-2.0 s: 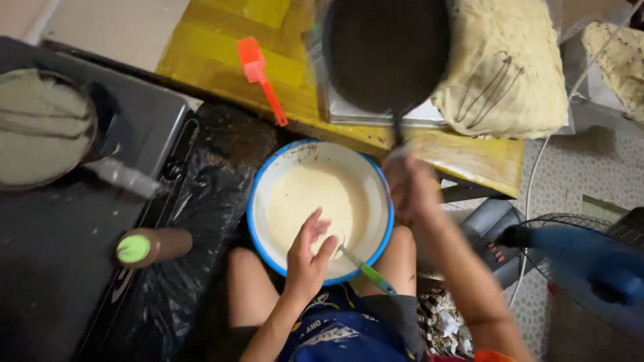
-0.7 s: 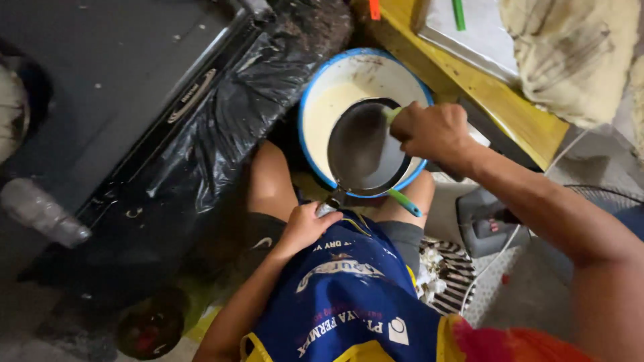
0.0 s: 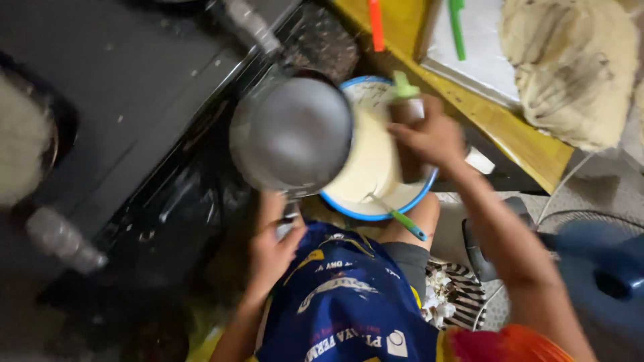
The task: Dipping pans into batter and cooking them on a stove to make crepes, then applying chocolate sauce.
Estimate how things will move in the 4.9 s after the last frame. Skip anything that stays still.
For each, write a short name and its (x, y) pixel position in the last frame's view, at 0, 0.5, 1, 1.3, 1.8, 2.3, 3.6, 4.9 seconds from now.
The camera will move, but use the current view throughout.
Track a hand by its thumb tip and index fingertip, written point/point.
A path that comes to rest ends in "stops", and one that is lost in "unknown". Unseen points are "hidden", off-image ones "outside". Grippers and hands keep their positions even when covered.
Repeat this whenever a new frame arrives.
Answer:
black crepe pan with wrapped handle: (292, 133) (188, 134) (354, 138) (362, 138) (368, 130) (352, 129) (399, 150) (363, 129)
chocolate sauce squeeze bottle with green cap: (408, 131) (331, 108) (259, 87) stops
metal ladle with green handle: (394, 214) (398, 194) (400, 178) (430, 180) (418, 154) (414, 126) (435, 152) (428, 164)
left hand: (303, 219)/(297, 229) (262, 256)/(255, 254) (324, 201)/(306, 207) (315, 188)/(295, 185) (332, 173)/(323, 186) (338, 192)/(335, 203) (362, 217)/(349, 222) (335, 199)/(322, 204)
right hand: (390, 129)/(418, 104) (289, 123)/(293, 92) (425, 194)/(423, 196) (474, 208)/(470, 200) (465, 204)/(464, 179) (462, 179)/(462, 154) (475, 214)/(480, 189) (458, 214)/(461, 199)

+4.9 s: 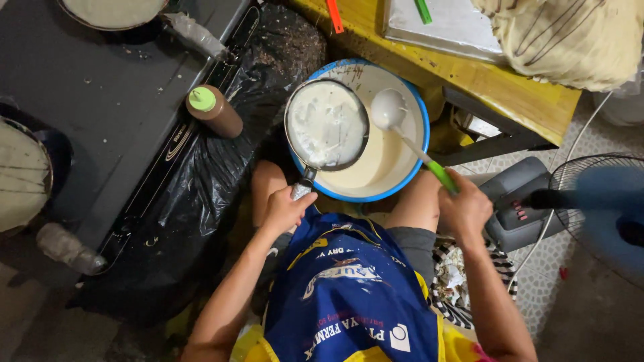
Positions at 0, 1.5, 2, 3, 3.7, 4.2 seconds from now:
black crepe pan with wrapped handle: (327, 125) (312, 111) (304, 104) (321, 90) (333, 92) (332, 87)
metal ladle with green handle: (411, 145) (372, 180) (369, 178) (380, 211) stops
left hand: (314, 198)/(304, 206) (302, 199)/(284, 204) (301, 193)/(285, 201) (319, 170)/(300, 155) stops
right hand: (444, 189)/(446, 173) (378, 191)/(380, 187) (375, 186)/(377, 184) (410, 119)/(419, 124) (417, 140)/(424, 143) (418, 145)/(428, 146)

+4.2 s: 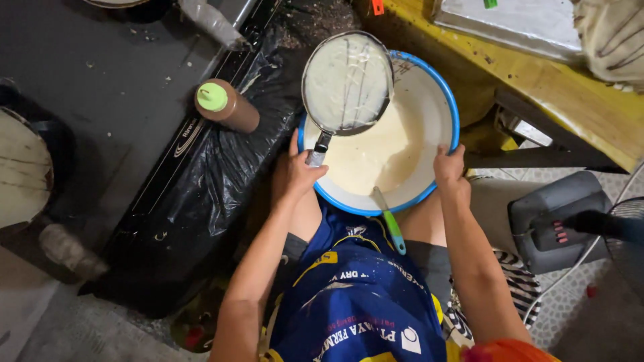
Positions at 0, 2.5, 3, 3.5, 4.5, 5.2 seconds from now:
black crepe pan with wrapped handle: (348, 83) hidden (39, 188) stops
black crepe pan with wrapped handle: (18, 169) outside (296, 30) (57, 209) (406, 159) (173, 152)
chocolate sauce squeeze bottle with green cap: (227, 106) (227, 106) (227, 106) (227, 106) (479, 159) (284, 83)
white batter bowl with blue rim: (378, 134) (393, 137) stops
right hand: (442, 144)/(454, 145) (622, 58)/outside (406, 139)/(369, 158) (247, 146)/(272, 85) (474, 192)/(492, 162) (272, 115)/(291, 63)

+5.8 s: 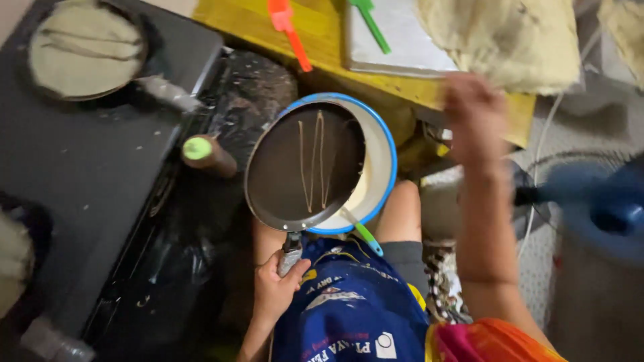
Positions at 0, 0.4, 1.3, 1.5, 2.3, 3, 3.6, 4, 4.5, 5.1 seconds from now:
black crepe pan with wrapped handle: (305, 166) (307, 154) (291, 176) (298, 170) (284, 149) (332, 151) (339, 166) (338, 167) (330, 175) (303, 161)
metal ladle with green handle: (361, 230) (361, 230) (367, 173) (376, 175) (349, 140) (355, 171) (386, 155) (374, 153) (370, 204) (375, 221)
left hand: (306, 264)/(300, 262) (308, 248)/(301, 250) (289, 244)/(279, 257) (281, 235)/(268, 239) (283, 198)/(289, 215) (329, 203)/(331, 217) (330, 236)/(321, 242) (326, 232)/(321, 241) (285, 232)/(276, 224) (294, 225)/(282, 229)
right hand: (454, 90)/(448, 89) (472, 246)/(479, 241) (403, 182)/(400, 181) (427, 176)/(426, 173) (407, 175)/(400, 147) (414, 202)/(404, 179) (430, 197)/(432, 177) (420, 193)/(423, 173) (397, 222)/(393, 209) (381, 182)/(384, 166)

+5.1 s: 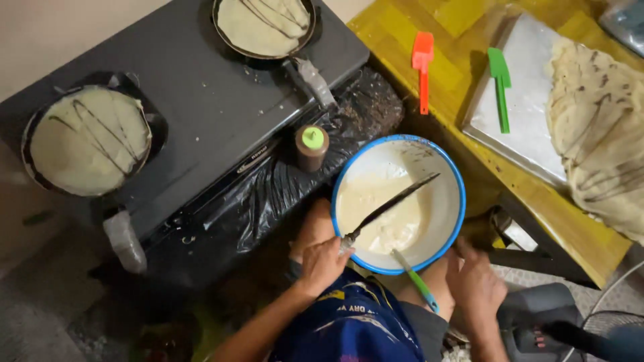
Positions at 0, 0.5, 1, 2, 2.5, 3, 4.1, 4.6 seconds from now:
black crepe pan with wrapped handle: (396, 201) (422, 150) (277, 18) (271, 24) (271, 24) (271, 24) hidden hidden
black crepe pan with wrapped handle: (264, 22) outside (461, 42) (640, 138) outside outside (583, 41) (576, 42)
crepe with chocolate zigzag: (264, 22) outside (454, 44) hidden hidden (582, 101) stops
left hand: (350, 249)/(338, 246) (378, 217)/(370, 235) (279, 81)/(284, 99) (277, 233)/(267, 248) (385, 274)/(359, 275) (395, 270)/(371, 266) (541, 118)/(532, 106) (540, 117)/(530, 105)
right hand: (452, 256)/(460, 243) (302, 43)/(297, 57) (496, 160)/(495, 167) (594, 220)/(629, 202) outside (641, 180)/outside (601, 170)/(608, 158) (595, 139)/(601, 128)

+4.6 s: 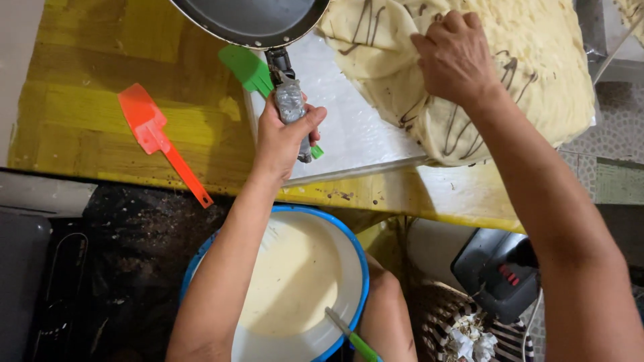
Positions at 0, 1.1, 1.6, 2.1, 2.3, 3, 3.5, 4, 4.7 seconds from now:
black crepe pan with wrapped handle: (250, 14) outside (305, 3) (321, 10) (385, 4) (391, 5) (366, 1) (439, 13) (315, 14)
crepe with chocolate zigzag: (366, 32) (389, 22) (381, 47) (356, 103) stops
left hand: (320, 114)/(303, 97) (372, 17)/outside (334, 42)/(330, 10) (338, 70)/(328, 37) (389, 87)/(374, 55) (408, 84)/(399, 68) (410, 84)/(401, 72) (457, 104)/(450, 90) (337, 66)/(327, 41)
right hand: (419, 55)/(419, 34) (413, 32)/(418, 24) (405, 47)/(407, 33) (478, 57)/(479, 79) (448, 97)/(462, 88) (452, 86)/(447, 78) (430, 65)/(438, 74) (472, 83)/(476, 81) (383, 80)/(384, 60)

